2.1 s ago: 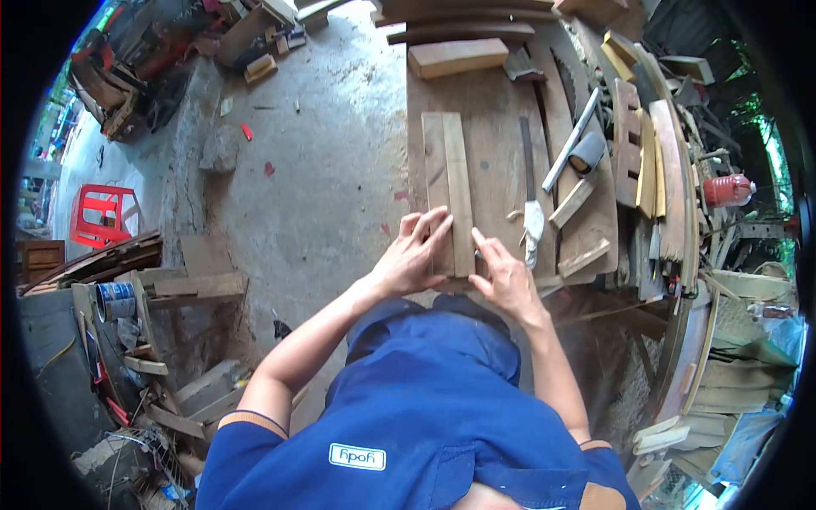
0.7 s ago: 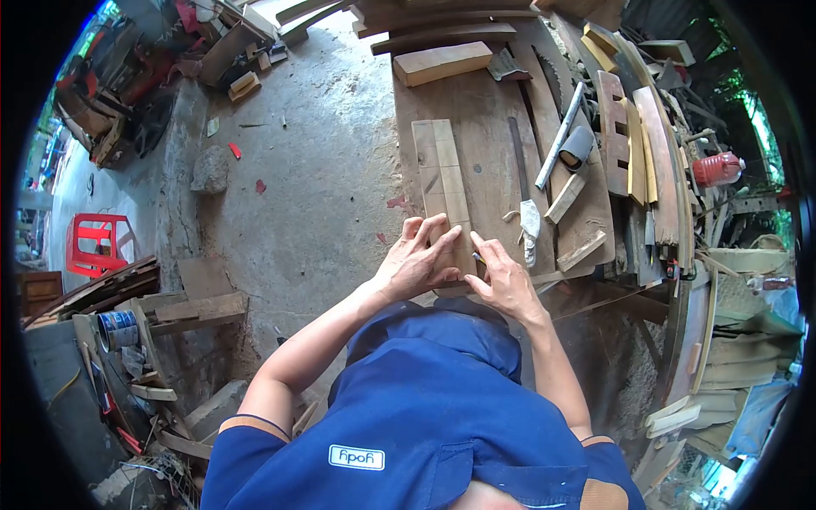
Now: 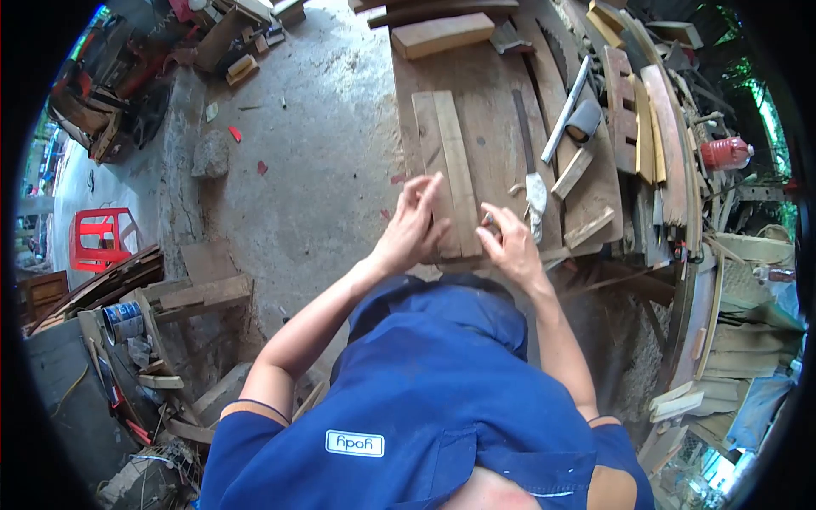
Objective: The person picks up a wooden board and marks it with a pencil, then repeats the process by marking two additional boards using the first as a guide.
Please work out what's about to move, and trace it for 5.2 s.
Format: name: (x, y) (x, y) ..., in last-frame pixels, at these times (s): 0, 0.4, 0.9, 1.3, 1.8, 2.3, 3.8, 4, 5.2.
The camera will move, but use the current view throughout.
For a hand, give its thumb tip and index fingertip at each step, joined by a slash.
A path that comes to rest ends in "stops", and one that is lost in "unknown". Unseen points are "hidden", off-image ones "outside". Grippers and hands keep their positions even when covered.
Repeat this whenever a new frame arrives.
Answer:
long blade with white cloth-wrapped handle: (530, 167) (530, 167) (530, 167) (530, 167) (530, 167) (530, 167) (530, 167) (531, 167) (592, 189)
left hand: (442, 224)/(439, 178) (441, 222)/(424, 170) (442, 223)/(425, 171) (442, 223)/(429, 169) (439, 224)/(450, 190) stops
right hand: (480, 232)/(484, 207) (471, 232)/(478, 202) (470, 233)/(477, 196) (470, 233)/(477, 196) (470, 233)/(477, 196) (470, 234)/(476, 195) (558, 180)/(564, 178) (526, 195)/(547, 189) (586, 200)/(593, 199)

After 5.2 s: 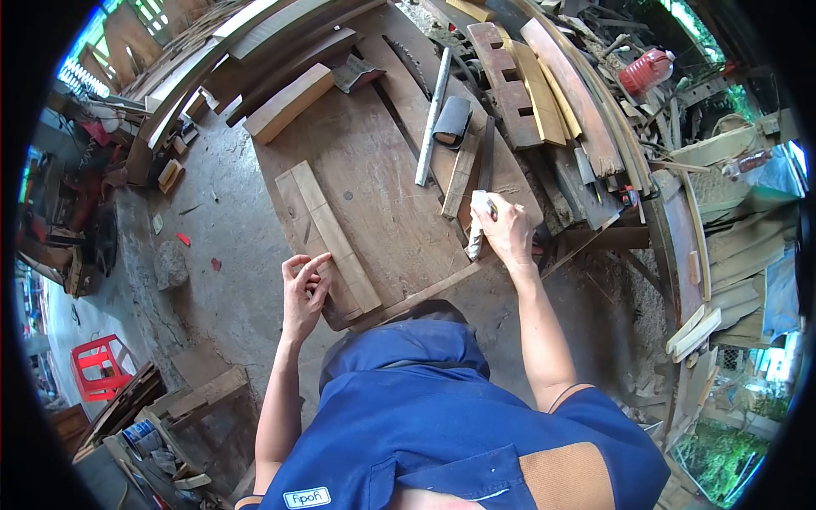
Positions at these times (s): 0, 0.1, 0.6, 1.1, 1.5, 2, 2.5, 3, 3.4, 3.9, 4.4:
curved yellow wooden board: (561, 98) (561, 98) (560, 97) (558, 95) (573, 98) (369, 131) (287, 264) (297, 256) (315, 253) (318, 254) (313, 260)
short pencil: hidden hidden hidden hidden hidden hidden hidden hidden hidden (402, 271) (405, 288)
left hand: (328, 279)/(327, 256) (329, 278)/(327, 256) (348, 272)/(305, 246) (361, 275)/(300, 251) (360, 275)/(299, 250) (294, 253)/(269, 238) (246, 261)/(246, 242) (248, 255)/(253, 234) (246, 250)/(248, 228) (256, 253)/(258, 231) (248, 263)/(255, 230)
right hand: (475, 205)/(487, 199) (490, 194)/(497, 191) (574, 139)/(577, 133) (571, 131)/(575, 132) (590, 131)/(590, 138) (455, 177)/(451, 182) (367, 291)/(347, 250) (371, 275)/(352, 235) (380, 280)/(370, 238) (390, 272)/(390, 257) (405, 266)/(388, 260)

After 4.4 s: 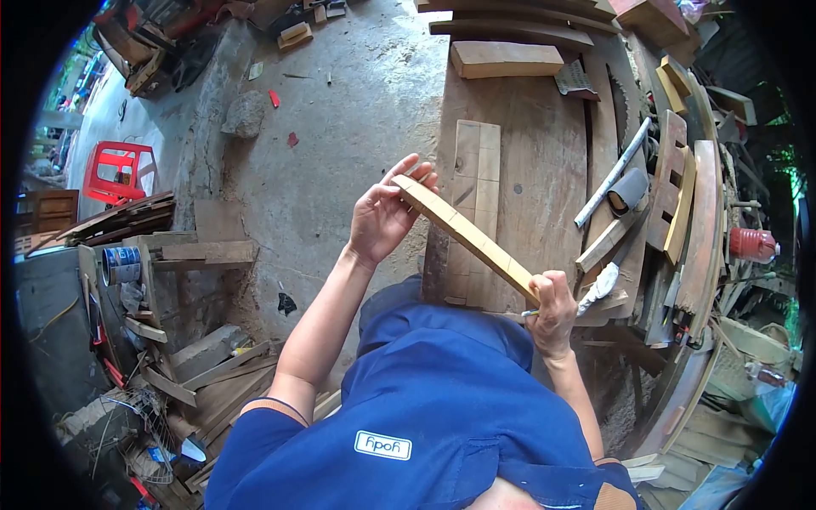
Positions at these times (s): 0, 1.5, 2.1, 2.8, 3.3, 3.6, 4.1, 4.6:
curved yellow wooden board: (467, 233) (454, 227) (495, 261) (594, 315) (618, 267) (588, 262) (578, 210) (569, 212)
short pencil: (529, 314) (535, 297) (546, 311) (569, 342) hidden hidden hidden (576, 255)
left hand: (395, 189)/(415, 156) (385, 187)/(407, 154) (393, 200)/(410, 187) (452, 243)/(468, 235) (431, 275)/(437, 260) (437, 273)/(437, 254) (445, 264)/(442, 239) (455, 268)/(446, 233)
right hand: (538, 294)/(535, 282) (535, 293)/(528, 261) (533, 299)/(543, 273) (554, 340)/(580, 312) (594, 294)/(607, 274) (581, 285)/(595, 266) (578, 238)/(595, 225) (560, 249)/(585, 228)

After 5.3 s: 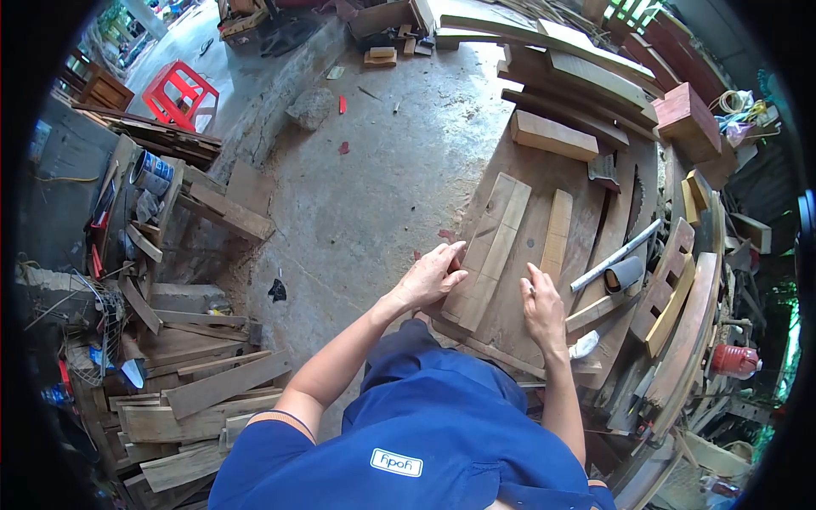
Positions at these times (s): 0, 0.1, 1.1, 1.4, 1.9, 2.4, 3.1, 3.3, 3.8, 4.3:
brown wooden board with dark streak: (479, 245) (479, 245) (481, 268) stops
pale wooden board with pencil lines: (498, 254) (498, 254) (502, 264) (501, 268) (504, 266) (505, 272) (504, 269) stops
short pencil: (528, 286) (523, 279) (517, 283) (518, 286) (540, 346) (524, 360) (527, 353) (527, 353) (530, 350) (532, 346)
left hand: (463, 273)/(464, 243) (463, 267)/(463, 236) (481, 306)/(478, 272) (468, 294)/(471, 277) (473, 197)/(471, 190) (475, 201)/(474, 201) (471, 200)/(471, 203) (470, 199)/(470, 202) (465, 200)/(466, 204) (455, 198)/(458, 205)
right hand: (525, 280)/(532, 265) (519, 273)/(527, 257) (514, 278)/(516, 260) (517, 283)/(517, 262) (524, 334)/(545, 319) (498, 356)/(538, 334) (500, 356)/(539, 332) (500, 356)/(539, 332) (503, 356)/(540, 330) (506, 355)/(542, 326)

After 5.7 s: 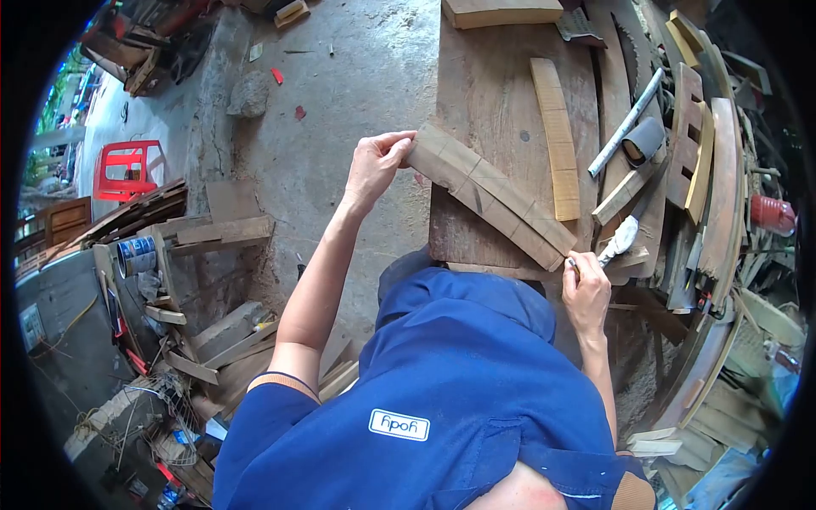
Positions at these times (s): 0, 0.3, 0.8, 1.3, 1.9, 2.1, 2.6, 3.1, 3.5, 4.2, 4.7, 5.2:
brown wooden board with dark streak: (479, 201) (476, 203) (473, 205) (469, 208) (467, 209) (469, 209) (480, 206) (475, 206) (479, 208) (472, 202) (473, 213) (482, 230)
short pencil: (571, 263) (572, 262) (574, 263) (574, 262) (572, 261) (572, 263) (580, 262) (570, 250) (572, 252) (571, 250) (560, 248) (549, 246)
left hand: (408, 139)/(415, 133) (410, 147)/(416, 135) (410, 148)/(416, 137) (409, 149)/(415, 138) (407, 149)/(415, 139) (411, 143)/(419, 134) (421, 131)/(429, 122) (422, 130)/(429, 122) (421, 131)/(428, 123) (421, 132)/(428, 125) (432, 145)/(427, 132) (426, 131)/(426, 124)
right hand: (571, 265)/(571, 255) (572, 265)/(571, 254) (573, 263)/(572, 253) (573, 263)/(572, 253) (573, 264)/(572, 253) (572, 265)/(572, 255) (576, 264)/(578, 256) (560, 256)/(572, 228) (565, 258)/(573, 231) (564, 258)/(571, 231) (533, 278)/(569, 231) (522, 273)/(553, 230)

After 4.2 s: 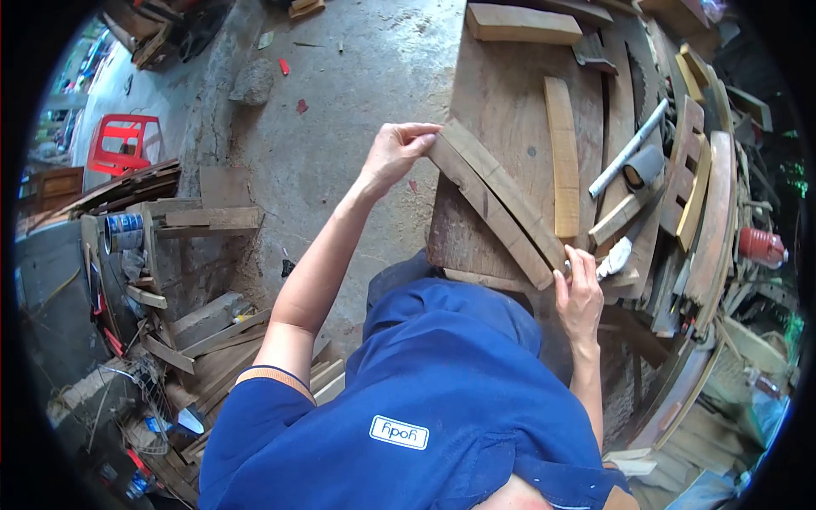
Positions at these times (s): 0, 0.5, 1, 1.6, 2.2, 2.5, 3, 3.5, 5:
brown wooden board with dark streak: (488, 208) (489, 213) (490, 217) (468, 196) (451, 193) (451, 191) (469, 205) stops
pale wooden board with pencil lines: (509, 191) (508, 189) (502, 190) (493, 190) stops
curved yellow wooden board: (564, 156) (564, 156) (564, 156) (564, 156) (564, 156) (566, 155) (541, 148) (465, 169) (451, 177)
short pencil: (567, 265) (557, 263) (547, 260) (523, 273) (514, 274) (532, 251) (558, 214) (501, 226) (569, 291)
left hand: (432, 136)/(439, 130) (443, 150)/(437, 137) (438, 135)/(437, 129) (450, 109)/(448, 106) (460, 105)/(457, 97) (453, 137)/(441, 118) (452, 138)/(444, 118) (418, 113)/(425, 107) (429, 114)/(429, 107)
right hand: (560, 273)/(569, 247) (528, 290)/(568, 247) (518, 285)/(552, 245) (488, 290)/(531, 256) (476, 281)/(526, 260) (559, 212)/(592, 202) (532, 214)/(558, 203) (480, 236)/(508, 214) (552, 270)/(577, 259)

